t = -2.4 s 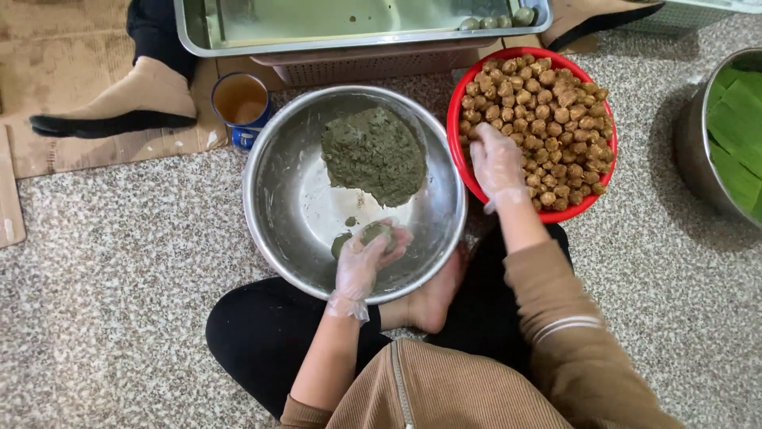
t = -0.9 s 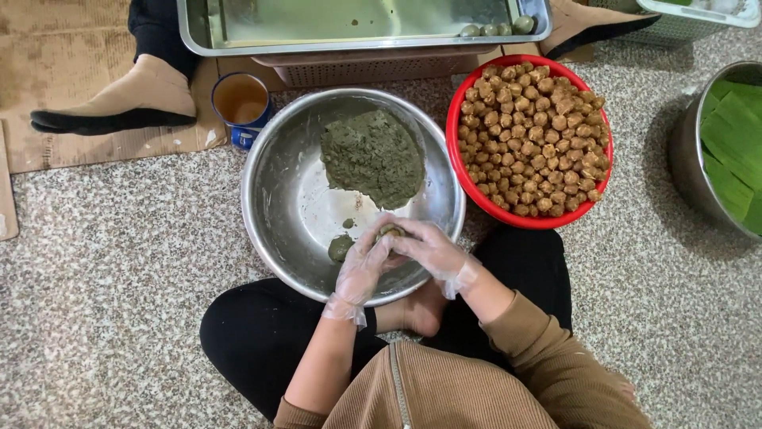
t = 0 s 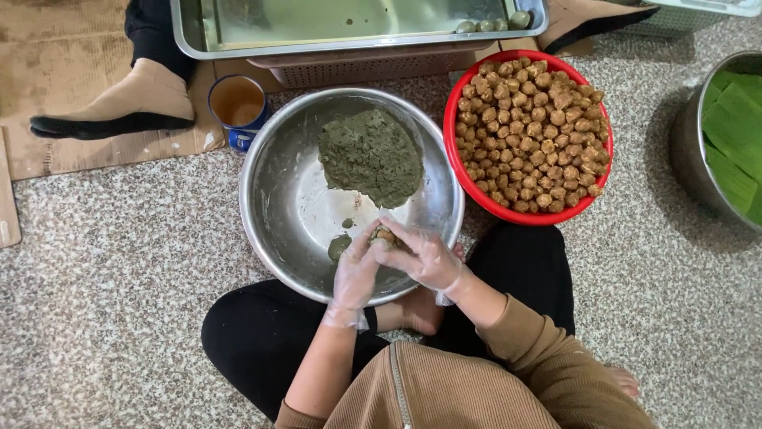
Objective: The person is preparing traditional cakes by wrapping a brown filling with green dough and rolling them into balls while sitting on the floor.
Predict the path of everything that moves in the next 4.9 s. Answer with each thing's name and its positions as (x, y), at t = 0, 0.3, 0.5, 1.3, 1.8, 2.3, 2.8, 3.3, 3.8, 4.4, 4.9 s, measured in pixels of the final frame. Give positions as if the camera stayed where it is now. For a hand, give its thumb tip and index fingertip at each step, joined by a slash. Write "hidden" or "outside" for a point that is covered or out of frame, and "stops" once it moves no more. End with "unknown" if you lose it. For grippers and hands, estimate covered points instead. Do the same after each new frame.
green dough ball: (385, 240) (383, 238) (388, 243) (386, 243) (390, 244) (393, 256) (397, 258) (391, 256) (391, 248) (392, 249) (396, 243)
left hand: (384, 245)/(378, 221) (380, 245)/(382, 228) (381, 235)/(384, 219) (382, 242)/(386, 226) (383, 251)/(385, 224) (389, 266)/(387, 239) (397, 270)/(404, 245) (385, 267)/(384, 240) (387, 255)/(382, 232) (398, 257)/(393, 237) (393, 255)/(386, 230)
right hand: (381, 257)/(381, 223) (386, 245)/(382, 227) (386, 263)/(383, 229) (386, 250)/(385, 238) (386, 262)/(392, 228) (389, 270)/(382, 240) (389, 274)/(391, 245) (381, 269)/(380, 244) (390, 255)/(385, 237) (398, 248)/(397, 232) (391, 261)/(390, 230)

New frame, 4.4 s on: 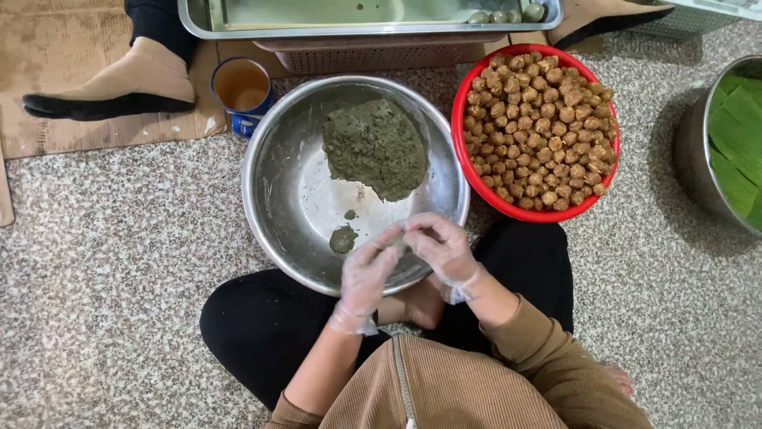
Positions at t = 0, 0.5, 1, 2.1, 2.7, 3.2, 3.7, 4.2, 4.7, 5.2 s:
green dough ball: (399, 242) (404, 237) (392, 246) hidden hidden hidden (393, 245) (386, 238) (431, 216) (418, 210)
left hand: (404, 251)/(400, 230) (400, 248)/(394, 223) (391, 238)/(400, 225) (368, 252)/(372, 229) (321, 238)/(347, 206) (357, 235)/(378, 211) (376, 225)/(394, 219) (360, 213)/(378, 212) (337, 213)/(365, 210) (363, 216)/(375, 216)
right hand: (404, 241)/(405, 225) (397, 255)/(397, 223) (401, 247)/(403, 235) (375, 236)/(366, 208) (319, 279)/(313, 223) (325, 233)/(333, 176) (369, 190)/(372, 154) (378, 257)/(372, 222) (429, 191)/(428, 203) (410, 212)/(401, 189)

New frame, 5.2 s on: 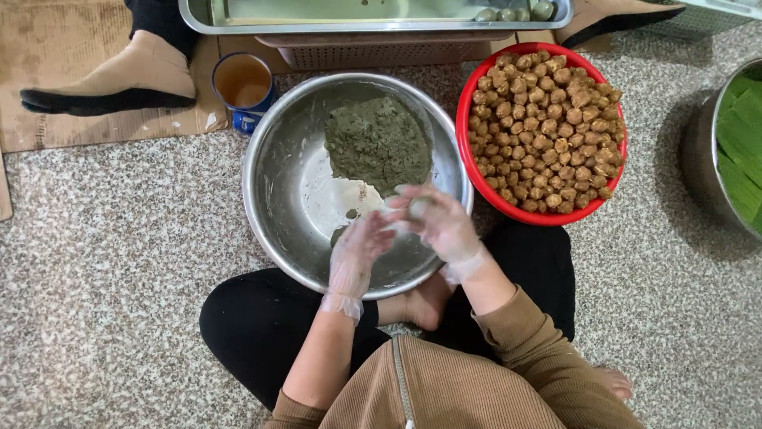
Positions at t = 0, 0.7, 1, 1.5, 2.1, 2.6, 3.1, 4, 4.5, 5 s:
green dough ball: (419, 209) (391, 232) (391, 234) (390, 234) (386, 232) (371, 228) (408, 144) (463, 18) hidden hidden
green dough ball: (338, 237) (338, 237) (338, 237) (338, 237) (338, 237) (338, 237) (338, 237) (338, 237) (338, 237) (350, 226)
left hand: (363, 214)/(375, 214) (386, 231)/(386, 218) (382, 232)/(377, 218) (379, 233)/(379, 220) (377, 230)/(378, 217) (360, 219)/(370, 209) (394, 243)/(386, 233) (325, 211)/(336, 203) (283, 198)/(289, 194) (333, 208)/(332, 200)
right hand: (411, 210)/(403, 187) (375, 252)/(381, 217) (392, 229)/(384, 219) (388, 240)/(387, 226) (387, 246)/(387, 227) (397, 240)/(388, 225) (369, 242)/(367, 212) (470, 14)/(477, 9) (360, 220)/(354, 204) (354, 231)/(351, 222)

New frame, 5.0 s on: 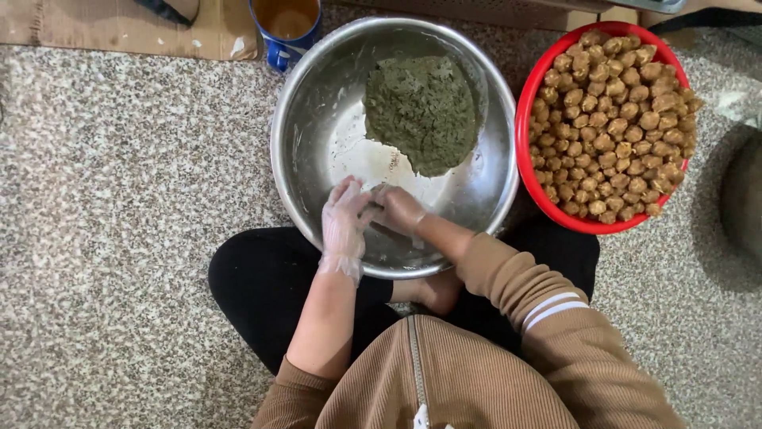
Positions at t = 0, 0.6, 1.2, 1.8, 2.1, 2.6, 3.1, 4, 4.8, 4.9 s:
green dough ball: (370, 210) (387, 219) hidden hidden hidden (421, 223) (436, 226) (435, 221) (435, 228) (431, 228)
brown filling ball: hidden hidden hidden hidden hidden hidden hidden (475, 203) (428, 224) (428, 225)
left hand: (358, 191)/(356, 180) (362, 180)/(390, 182) (363, 211)/(386, 190) (330, 212)/(352, 194) (414, 230)/(427, 221) (406, 217)/(424, 209) (424, 220)/(430, 219) (434, 232)/(423, 216) (419, 226)/(411, 193) (417, 228)/(406, 195)
right hand: (371, 213)/(368, 203) (383, 233)/(378, 202) (343, 223)/(365, 145) (362, 232)/(378, 170) (384, 191)/(415, 126) (403, 216)/(400, 206) (397, 230)/(408, 218) (466, 208)/(477, 190) (418, 234)/(425, 206) (417, 231)/(426, 205)

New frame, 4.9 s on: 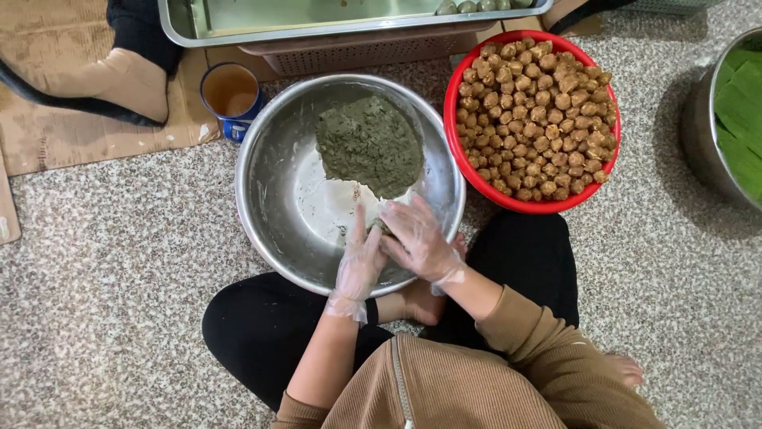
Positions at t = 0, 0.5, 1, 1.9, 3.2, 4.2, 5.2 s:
left hand: (380, 235)/(368, 208) (384, 238)/(383, 221) (377, 228)/(384, 222) (378, 232)/(381, 213) (379, 241)/(381, 220) (381, 240)/(383, 224) (377, 253)/(382, 223)
right hand: (379, 236)/(379, 211) (380, 257)/(380, 216) (389, 247)/(385, 223) (388, 243)/(388, 227) (386, 249)/(392, 220) (384, 259)/(382, 233) (365, 238)/(371, 198)

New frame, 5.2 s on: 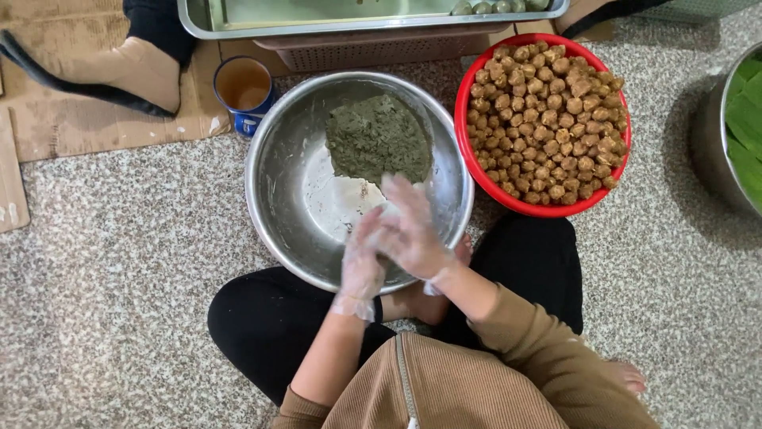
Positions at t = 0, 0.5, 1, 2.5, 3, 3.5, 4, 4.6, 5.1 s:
green dough ball: hidden hidden hidden (385, 229) (383, 227) (378, 224) (469, 96) (444, 5) (404, 16)
left hand: (382, 251)/(387, 222) (325, 251)/(331, 213) (368, 232)/(388, 218) (369, 226)/(387, 223) (367, 222)/(377, 215) (360, 217)/(375, 208) (347, 214)/(370, 208) (377, 214)/(390, 208) (466, 267)/(454, 241)
right hand: (371, 235)/(377, 195) (344, 243)/(345, 204) (339, 239)/(342, 194) (372, 250)/(373, 206) (376, 243)/(371, 206) (377, 243)/(374, 200) (464, 102)/(457, 113) outside (478, 52)/(455, 66)

